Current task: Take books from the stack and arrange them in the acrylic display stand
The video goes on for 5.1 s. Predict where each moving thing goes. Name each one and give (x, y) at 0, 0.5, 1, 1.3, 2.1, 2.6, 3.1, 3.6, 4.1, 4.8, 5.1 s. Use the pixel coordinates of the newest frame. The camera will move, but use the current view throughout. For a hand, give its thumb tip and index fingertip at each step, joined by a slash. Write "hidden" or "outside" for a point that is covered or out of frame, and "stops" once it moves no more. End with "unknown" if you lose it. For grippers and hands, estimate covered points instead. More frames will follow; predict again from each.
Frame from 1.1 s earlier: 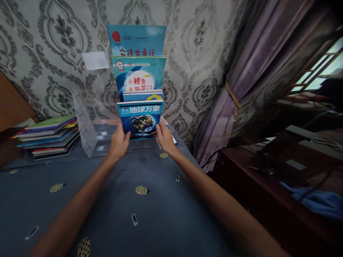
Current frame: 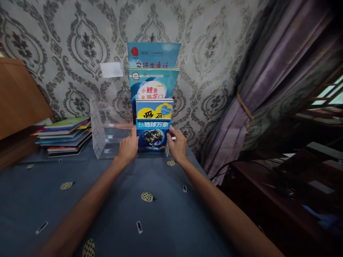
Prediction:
blue book with Earth cover: (153, 136) (153, 136) (153, 135) (152, 136) (155, 143) stops
green book with girl on cover: (68, 123) (68, 123) (68, 123) (68, 123) (68, 123) (68, 123) (68, 123) (73, 120) (71, 120) (58, 137) (67, 165)
left hand: (137, 137)/(136, 129) (137, 137)/(136, 126) (138, 138)/(136, 127) (139, 136)/(134, 129) (139, 133)/(136, 123) (115, 124)/(114, 117) (67, 126)/(68, 125) (69, 127)/(70, 126) (70, 128)/(69, 129) (53, 150)/(65, 140) (51, 185)/(68, 169)
right hand: (168, 134)/(164, 131) (168, 134)/(165, 132) (169, 134)/(165, 132) (170, 133)/(168, 128) (180, 124)/(173, 119) (167, 129)/(157, 125) (122, 195)/(119, 197) (125, 193)/(118, 193) (125, 192)/(116, 193) (122, 190)/(116, 193) (121, 191)/(117, 195)

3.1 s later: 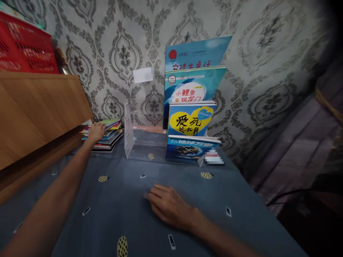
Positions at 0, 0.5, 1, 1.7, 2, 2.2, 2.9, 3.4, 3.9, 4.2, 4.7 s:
green book with girl on cover: (107, 123) (109, 121) (108, 121) (98, 136) (103, 161) (99, 181) (139, 200) stops
left hand: (105, 126)/(105, 125) (106, 127)/(106, 126) (106, 129)/(105, 129) (94, 146)/(102, 139) (92, 176)/(104, 164) (83, 199)/(100, 182) (124, 230)/(140, 209) (133, 179)/(136, 171) (136, 177)/(142, 171) (136, 177)/(142, 171) (144, 180)/(150, 171)
right hand: (151, 201)/(148, 202) (154, 199)/(147, 197) (154, 198)/(145, 196) (152, 195)/(145, 196) (150, 195)/(146, 198) (149, 195)/(145, 198) (147, 195)/(142, 193) (147, 197)/(141, 195) (147, 193)/(142, 180) (151, 187)/(149, 172) (153, 187)/(152, 169)

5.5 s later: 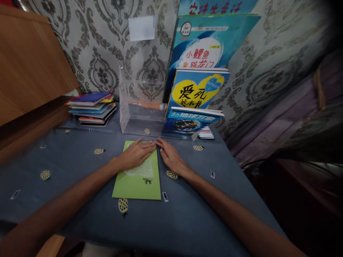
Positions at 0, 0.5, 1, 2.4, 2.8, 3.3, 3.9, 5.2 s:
left hand: (151, 153)/(157, 149) (153, 159)/(160, 155) (154, 170)/(163, 167) (127, 152)/(134, 146) (121, 146)/(130, 142) (119, 146)/(130, 143) (120, 146)/(130, 143) (115, 151)/(129, 146)
right hand: (160, 150)/(155, 138) (160, 150)/(153, 143) (157, 150)/(153, 142) (155, 154)/(152, 143) (143, 154)/(140, 149) (123, 162)/(119, 159) (115, 193)/(110, 188) (147, 181)/(140, 166)

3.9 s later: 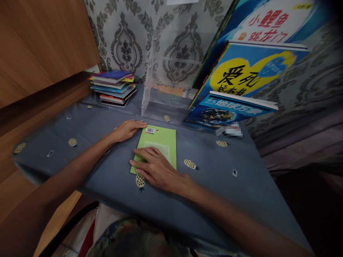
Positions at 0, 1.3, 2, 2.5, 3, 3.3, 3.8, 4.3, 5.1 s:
left hand: (140, 128)/(149, 126) (135, 132)/(148, 129) (120, 173)/(140, 171) (142, 179)/(172, 185) (151, 183)/(183, 189) (153, 184)/(184, 189) (158, 189)/(183, 190) (145, 185)/(171, 185) (175, 159)/(181, 152)
right hand: (135, 169)/(130, 164) (167, 165)/(160, 150) (171, 162)/(165, 148) (172, 162)/(165, 148) (173, 161)/(166, 149) (173, 162)/(165, 148) (173, 162)/(166, 149) (173, 163)/(166, 149) (188, 150)/(179, 139)

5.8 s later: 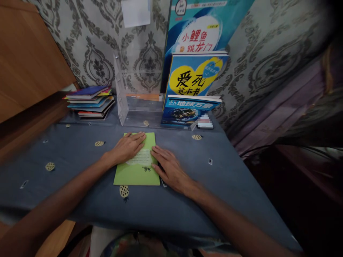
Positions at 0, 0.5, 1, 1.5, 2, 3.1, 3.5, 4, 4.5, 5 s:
green book with girl on cover: (138, 157) (138, 157) (137, 157) (136, 182) (134, 213) (135, 143) (137, 155) stops
left hand: (143, 144)/(147, 137) (127, 143)/(131, 135) (127, 143)/(131, 136) (126, 173)/(135, 159) (109, 219)/(128, 205) (119, 152)/(124, 139) (122, 155)/(124, 149) (127, 144)/(129, 137) (124, 140)/(133, 133) (125, 140)/(133, 133)
right hand: (153, 165)/(147, 152) (132, 153)/(127, 144) (150, 142)/(148, 133) (151, 165)/(148, 150) (163, 229)/(145, 206) (151, 156)/(151, 159) (154, 161)/(151, 154) (147, 161)/(142, 159) (126, 158)/(121, 149) (128, 150)/(125, 139)

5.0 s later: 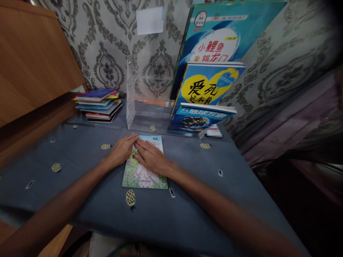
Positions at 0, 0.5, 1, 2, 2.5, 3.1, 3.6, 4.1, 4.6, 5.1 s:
left hand: (131, 144)/(139, 137) (132, 144)/(140, 138) (147, 150)/(151, 138) (161, 178)/(172, 165) (162, 202)/(179, 188) (155, 181)/(169, 170) (140, 158)/(154, 152) (141, 159)/(155, 156) (136, 151)/(137, 141) (126, 136)/(125, 132)
right hand: (134, 155)/(132, 143) (155, 146)/(152, 136) (159, 140)/(155, 132) (158, 140)/(154, 132) (156, 144)/(153, 135) (157, 177)/(151, 159) (122, 209)/(126, 179) (149, 212)/(146, 182) (158, 189)/(150, 176) (151, 168)/(149, 153)

